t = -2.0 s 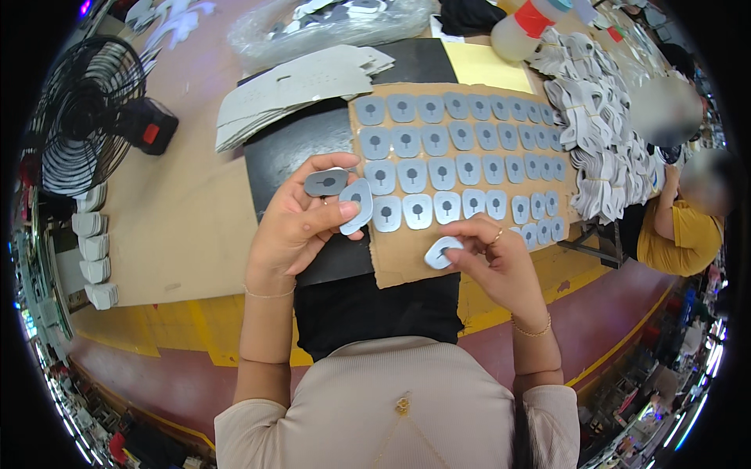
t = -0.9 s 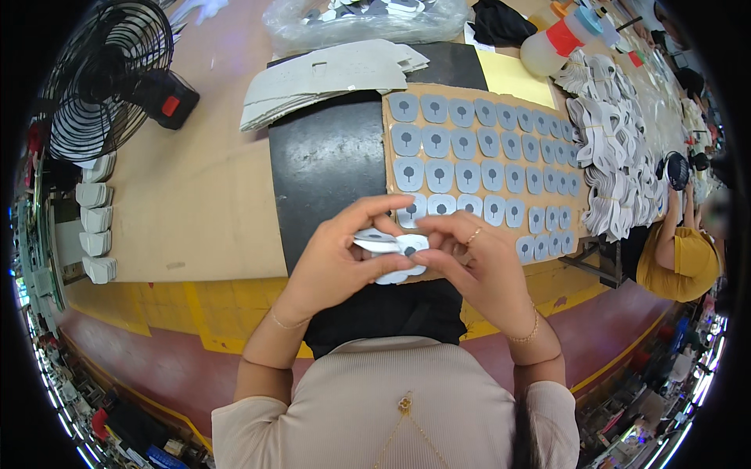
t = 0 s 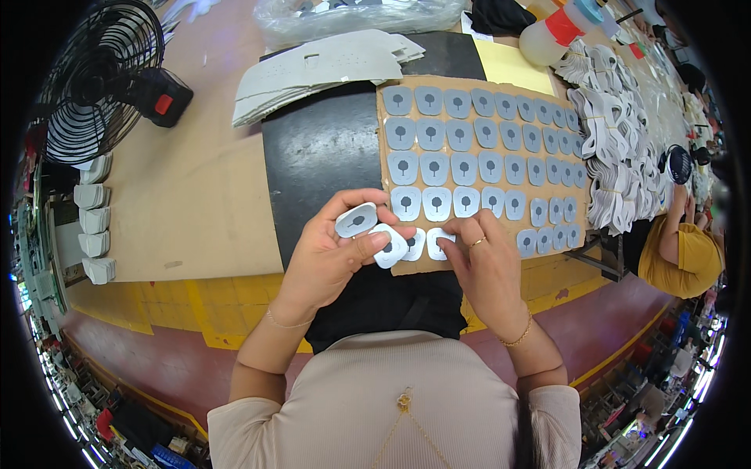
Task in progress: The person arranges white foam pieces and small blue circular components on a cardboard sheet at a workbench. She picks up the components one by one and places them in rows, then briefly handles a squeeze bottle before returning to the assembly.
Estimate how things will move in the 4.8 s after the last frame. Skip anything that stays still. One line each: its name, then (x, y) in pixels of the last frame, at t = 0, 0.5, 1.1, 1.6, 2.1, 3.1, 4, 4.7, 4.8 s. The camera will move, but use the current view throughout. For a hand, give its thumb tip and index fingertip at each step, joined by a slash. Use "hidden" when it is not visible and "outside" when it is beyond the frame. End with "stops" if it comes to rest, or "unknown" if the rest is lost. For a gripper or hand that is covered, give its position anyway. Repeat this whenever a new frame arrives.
grey-blue rounded patch with tree logo: (388, 245) (492, 224) (479, 256) (465, 246) stops
grey-blue rounded patch with tree logo: (356, 219) (374, 218) (393, 235) (395, 238) (420, 266) (491, 246) stops
grey-blue rounded patch with tree logo: hidden hidden hidden hidden hidden (432, 255) (585, 243) (571, 238) (574, 237)
left hand: (386, 235)/(385, 197) (391, 215)/(395, 184) (388, 224)/(403, 208) (395, 235)/(396, 214) (429, 263)/(425, 256) (428, 267)/(439, 252) (462, 301)/(477, 284) (478, 240)/(478, 230) (476, 237)/(475, 229)
right hand: (451, 235)/(452, 229) (485, 233)/(500, 209) (474, 256)/(482, 239) (462, 248)/(472, 237) (453, 282)/(470, 260) (492, 243)/(498, 229) (577, 243)/(580, 231) (572, 237)/(578, 230) (577, 236)/(582, 229)

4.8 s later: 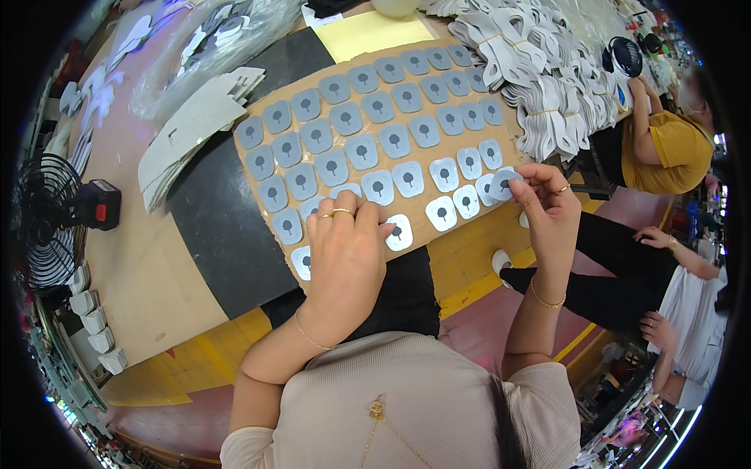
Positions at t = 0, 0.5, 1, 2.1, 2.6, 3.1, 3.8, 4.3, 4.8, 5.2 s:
grey-blue rounded patch with tree logo: (506, 184) (468, 204) (490, 194) (503, 146) stops
squeeze bottle with blue lid and red label: (395, 5) (395, 5) (395, 5) (395, 5) (395, 5) outside (168, 204) (168, 259) (190, 275) (231, 308)
small nozzle cap wrapped with yellow band: hidden hidden hidden hidden outside outside (145, 298) (161, 352) (174, 344) (262, 360)
left hand: (385, 227)/(379, 221) (381, 223)/(378, 222) (385, 219)/(381, 219) (398, 277)/(405, 236) (406, 285)/(407, 240) (265, 259)/(247, 234) (228, 266)/(123, 254) (221, 283)/(128, 276) (234, 283)/(155, 265) (298, 308)/(248, 276)
right hand: (511, 181)/(516, 171) (472, 199)/(477, 183) (500, 187)/(503, 176) (507, 144)/(510, 139) (489, 116)/(493, 108) outside (157, 275)/(133, 270) (169, 335)/(147, 330) (181, 338)/(172, 327) (257, 361)/(271, 346)

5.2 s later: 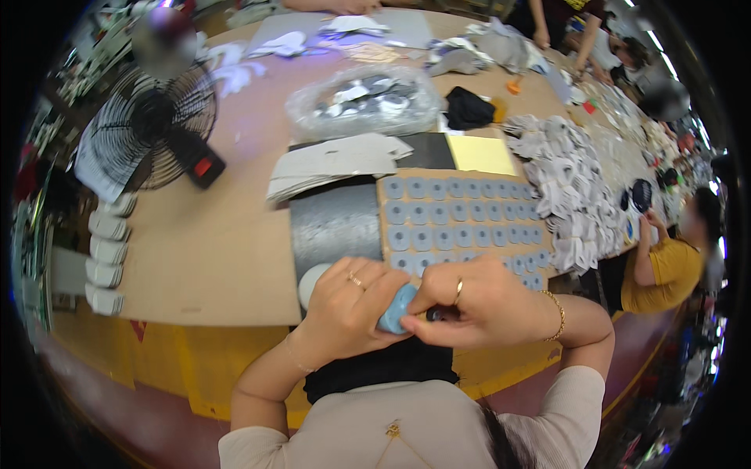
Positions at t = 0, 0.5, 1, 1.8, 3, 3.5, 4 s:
squeeze bottle with blue lid and red label: (358, 299) (338, 270) (343, 256) (350, 255) stops
small nozzle cap wrapped with yellow band: (435, 314) (516, 296) (511, 327) (456, 318) stops
left hand: (409, 316)/(403, 275) (367, 269)/(355, 228) (363, 256)/(299, 191) (440, 326)/(447, 308) (432, 332)/(439, 313) (438, 326)/(443, 310) (444, 324)/(448, 300)
right hand: (409, 326)/(430, 313) (499, 318)/(510, 299) (494, 339)/(506, 324) (452, 329)/(459, 310) (463, 322)/(473, 318) (446, 336)/(458, 299) (459, 319)/(466, 308)

